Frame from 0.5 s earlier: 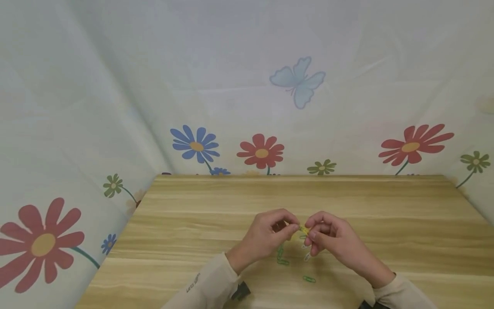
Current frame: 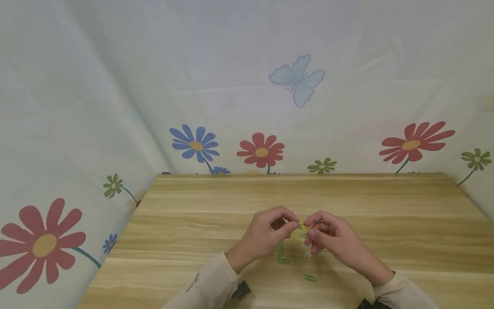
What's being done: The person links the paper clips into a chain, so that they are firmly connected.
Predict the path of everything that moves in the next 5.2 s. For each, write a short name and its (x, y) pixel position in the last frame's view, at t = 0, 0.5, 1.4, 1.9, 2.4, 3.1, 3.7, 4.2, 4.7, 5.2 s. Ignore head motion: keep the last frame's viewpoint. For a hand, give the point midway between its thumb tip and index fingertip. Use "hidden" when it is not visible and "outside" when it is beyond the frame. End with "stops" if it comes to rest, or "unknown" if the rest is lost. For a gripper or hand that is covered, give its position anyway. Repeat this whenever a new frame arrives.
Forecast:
yellow paper clip: (299, 225) (299, 225) (292, 222) (288, 215) (284, 211) (280, 208) (279, 203) (282, 207) (291, 214) (293, 219)
yellow paper clip: (305, 228) (304, 232) (292, 232) (287, 224) (281, 221) (279, 218) (277, 216) (280, 219) hidden hidden
green paper clip: (304, 236) (304, 236) (304, 236) (304, 236) (304, 236) (304, 228) (304, 220) (301, 215) (299, 217) (297, 216)
left hand: (293, 222) (292, 222) (287, 217) (284, 211) (280, 205) (274, 202) (274, 199) (277, 204) (285, 211) (288, 216)
right hand: (300, 227) (300, 234) (302, 228) (306, 229) (302, 232) (299, 229) (300, 220) (295, 215) stops

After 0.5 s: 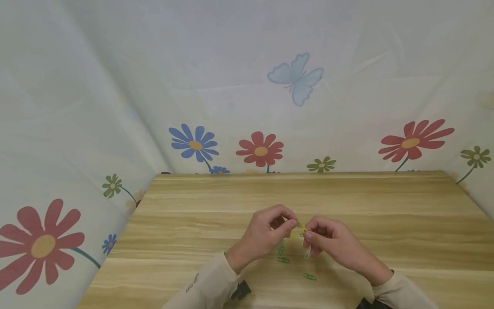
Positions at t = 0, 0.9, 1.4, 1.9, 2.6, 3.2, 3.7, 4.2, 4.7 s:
yellow paper clip: (299, 224) (292, 221) (288, 214) (283, 210) (279, 207) (278, 203) (282, 207) (290, 213) (293, 218)
yellow paper clip: (303, 231) (292, 231) (287, 223) (281, 220) (278, 217) (277, 215) (280, 218) hidden hidden
green paper clip: (305, 235) (305, 235) (305, 235) (305, 235) (304, 227) (304, 219) (301, 214) (299, 216) (296, 215)
left hand: (291, 221) (286, 216) (284, 210) (279, 204) (274, 201) (274, 198) (277, 203) (285, 210) (287, 215)
right hand: (300, 233) (302, 227) (306, 228) (302, 230) (298, 228) (300, 219) (295, 214) stops

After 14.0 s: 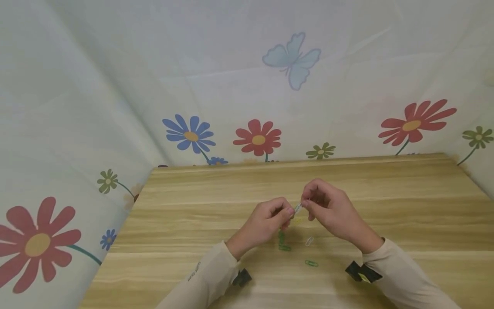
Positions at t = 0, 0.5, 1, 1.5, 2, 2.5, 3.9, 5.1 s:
yellow paper clip: hidden hidden hidden (287, 223) (279, 217) (277, 212) (272, 208) (269, 214)
green paper clip: (293, 214) (295, 212) (295, 216) (292, 217) (280, 210) (276, 205) (272, 203) (271, 209)
white paper clip: (298, 208) (300, 204) (298, 207) (296, 207) (285, 198) (278, 191) (276, 183) (283, 194)
green paper clip: (286, 221) (286, 221) (286, 221) (286, 221) (286, 221) (286, 221) hidden (290, 190)
left hand: (287, 213) (287, 213) (294, 209) (290, 211) (281, 202) (275, 195) (270, 191) (274, 198)
right hand: (297, 200) (299, 196) (297, 201) (294, 203) (294, 198) (293, 208) (282, 222) (286, 190)

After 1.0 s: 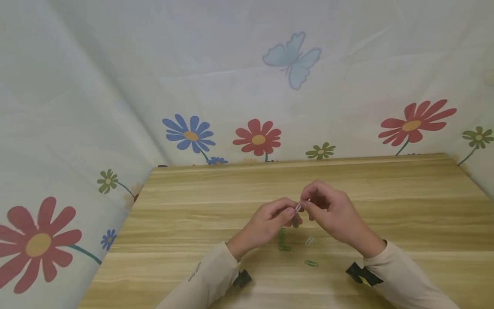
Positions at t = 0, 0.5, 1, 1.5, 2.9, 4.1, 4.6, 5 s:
yellow paper clip: hidden (287, 223) (278, 217) (276, 212) (271, 209) (269, 214) stops
green paper clip: (295, 216) (291, 217) (280, 211) (275, 205) (271, 203) (270, 209) stops
white paper clip: (298, 207) (296, 207) (285, 198) (278, 192) (276, 183) (282, 194) stops
green paper clip: (286, 221) (286, 221) (286, 221) (286, 221) hidden (290, 191) stops
left hand: (294, 209) (289, 212) (280, 202) (274, 195) (270, 192) (274, 199) stops
right hand: (296, 201) (294, 203) (294, 198) (293, 208) (282, 222) (285, 190) stops

